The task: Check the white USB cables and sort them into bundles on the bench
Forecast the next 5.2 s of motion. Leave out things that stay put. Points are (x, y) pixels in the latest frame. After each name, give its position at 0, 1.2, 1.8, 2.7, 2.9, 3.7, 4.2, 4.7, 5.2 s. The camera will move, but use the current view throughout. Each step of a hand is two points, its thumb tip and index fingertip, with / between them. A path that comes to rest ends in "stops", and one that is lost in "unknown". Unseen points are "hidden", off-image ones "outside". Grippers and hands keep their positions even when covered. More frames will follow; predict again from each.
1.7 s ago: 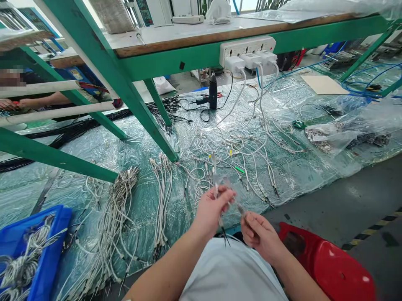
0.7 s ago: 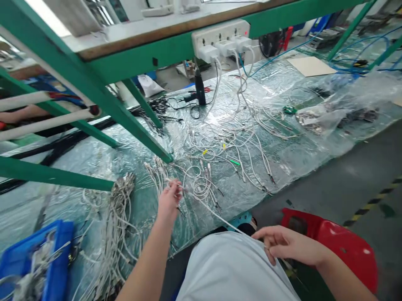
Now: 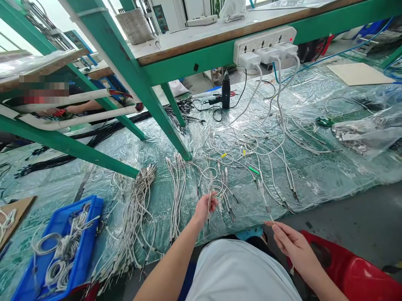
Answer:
white USB cable: (269, 213) (259, 224) (257, 222) (263, 203) (265, 207) (250, 193) (239, 194) (246, 202) (235, 212)
looped white USB cable: (207, 186) (207, 178) (200, 171) (224, 225) (220, 228) (216, 218) (217, 219) (191, 180) (221, 197)
left hand: (213, 192)/(218, 194) (214, 188)/(212, 185) (200, 173)/(198, 173) (231, 225)/(238, 221) (231, 233)/(241, 229) (200, 219)/(199, 217) (212, 231)/(215, 239) (192, 198)/(196, 202) (222, 189)/(229, 188)
right hand: (274, 226)/(263, 223) (263, 232)/(255, 234) (262, 233)/(254, 233) (256, 195)/(255, 196) (256, 195)/(256, 197) (235, 198)/(243, 197) (225, 202)/(234, 198) (243, 203)/(240, 203) (242, 227)/(238, 234)

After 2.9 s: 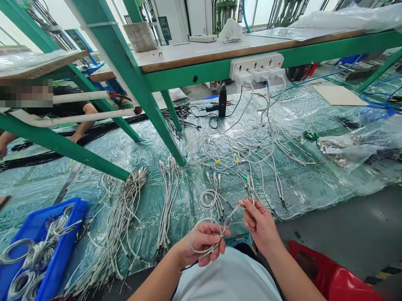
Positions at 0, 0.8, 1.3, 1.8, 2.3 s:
white USB cable: (252, 213) (240, 200) (230, 201) (236, 209) (225, 218)
looped white USB cable: (209, 234) (206, 225) (207, 225) (183, 186) (212, 203)
left hand: (220, 240)/(229, 236) (189, 225)/(189, 224) (201, 238)/(204, 246) (183, 204)/(186, 208) (213, 194)/(220, 195)
right hand: (245, 201)/(245, 203) (225, 205)/(233, 203) (215, 208)/(224, 205) (233, 210)/(230, 210) (231, 233)/(227, 241)

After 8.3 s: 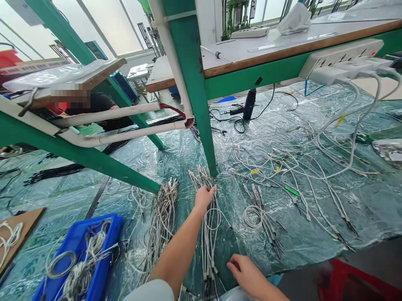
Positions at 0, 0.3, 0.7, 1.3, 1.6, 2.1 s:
white USB cable: (209, 230) (205, 230) (221, 215) (250, 231) (244, 228) (244, 230)
left hand: (214, 187)/(210, 193) (211, 182)/(210, 187) (211, 194)/(212, 198) (241, 199)/(241, 196) (233, 193)/(233, 194) (233, 191)/(232, 193)
right hand: (229, 262)/(229, 271) (219, 247)/(220, 255) (226, 242)/(229, 233) (269, 272)/(263, 274) (263, 261)/(256, 257) (264, 263)/(261, 266)

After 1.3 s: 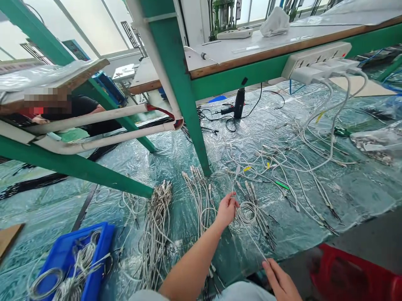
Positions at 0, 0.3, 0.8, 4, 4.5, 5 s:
small bunch of white USB cables: (314, 196) (314, 196) (314, 196) (290, 184) (284, 177) (292, 180)
left hand: (235, 197)/(236, 194) (227, 192)/(228, 193) (228, 190)/(227, 191) (283, 150)/(280, 153) (278, 146)/(276, 150) (288, 147)/(290, 150)
right hand: (264, 265)/(259, 268) (259, 256)/(253, 252) (260, 257)/(257, 261) unknown

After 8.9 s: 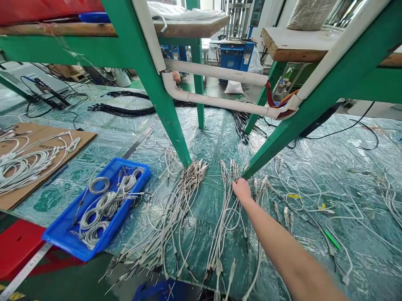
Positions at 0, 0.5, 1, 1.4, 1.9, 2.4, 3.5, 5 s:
small bunch of white USB cables: (259, 226) (259, 226) (259, 226) (259, 226) (259, 226) (259, 226) (259, 226) (266, 253)
white USB cable: hidden hidden (176, 265) (179, 245) hidden (277, 245) hidden hidden
white USB cable: (235, 196) (236, 192) (236, 214) (220, 291) (160, 294) (300, 273) outside hidden
right hand: (231, 181)/(234, 185) (234, 178)/(233, 183) (235, 220)/(230, 220) outside outside outside/(288, 277) (294, 298)/(257, 274) (258, 208)/(260, 210)

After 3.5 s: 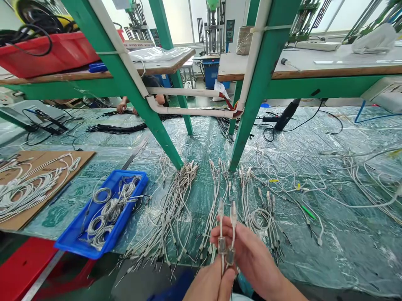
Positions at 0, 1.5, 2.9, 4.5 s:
small bunch of white USB cables: (245, 205) (249, 228) hidden hidden
bundle of straight white USB cables: (212, 205) (212, 205) (209, 213) (217, 205)
right hand: (238, 226)/(219, 221) (242, 195)/(245, 197) (207, 176)/(205, 180) (292, 191)/(289, 190)

